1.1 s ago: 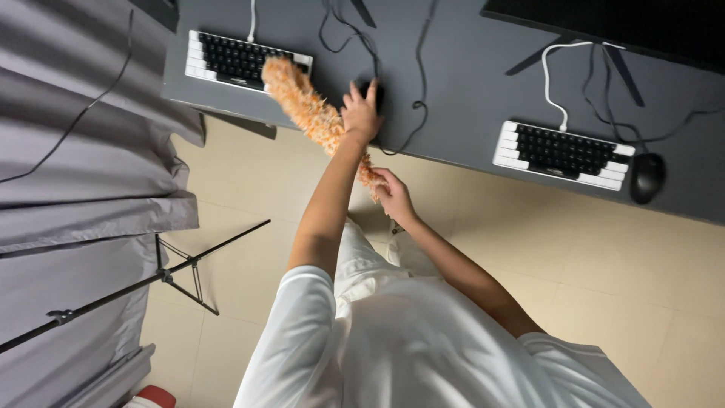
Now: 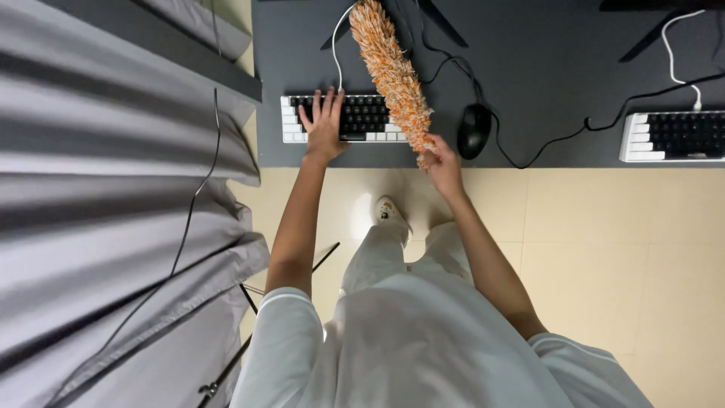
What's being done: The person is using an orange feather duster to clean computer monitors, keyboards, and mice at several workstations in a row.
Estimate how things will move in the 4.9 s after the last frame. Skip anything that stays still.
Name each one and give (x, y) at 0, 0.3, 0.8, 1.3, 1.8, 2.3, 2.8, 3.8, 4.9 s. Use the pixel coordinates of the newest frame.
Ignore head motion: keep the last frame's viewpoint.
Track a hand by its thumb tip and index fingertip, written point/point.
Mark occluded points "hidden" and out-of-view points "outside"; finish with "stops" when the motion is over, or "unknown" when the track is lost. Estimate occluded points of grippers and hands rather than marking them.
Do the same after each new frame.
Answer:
orange feather duster: (392, 77) (450, 71) (423, 63) (394, 62) (341, 63) (271, 53) (354, 70) (311, 134) (428, 341)
black and white keyboard: (347, 118) (347, 119) (350, 119) (353, 124) (348, 123) (337, 113) (349, 120) (388, 117) (425, 172)
left hand: (347, 148)/(338, 90) (347, 148)/(351, 93) (357, 156)/(342, 93) (359, 160)/(342, 99) (356, 158)/(332, 96) (351, 153)/(321, 94) (357, 157)/(337, 96) (388, 122)/(375, 90) (463, 354)/(450, 355)
right hand: (424, 150)/(424, 136) (453, 142)/(458, 129) (419, 145)/(416, 139) (396, 133)/(398, 135) (373, 110)/(376, 93) (344, 111)/(344, 94) (397, 143)/(396, 152) (388, 181)/(377, 168) (471, 301)/(457, 305)

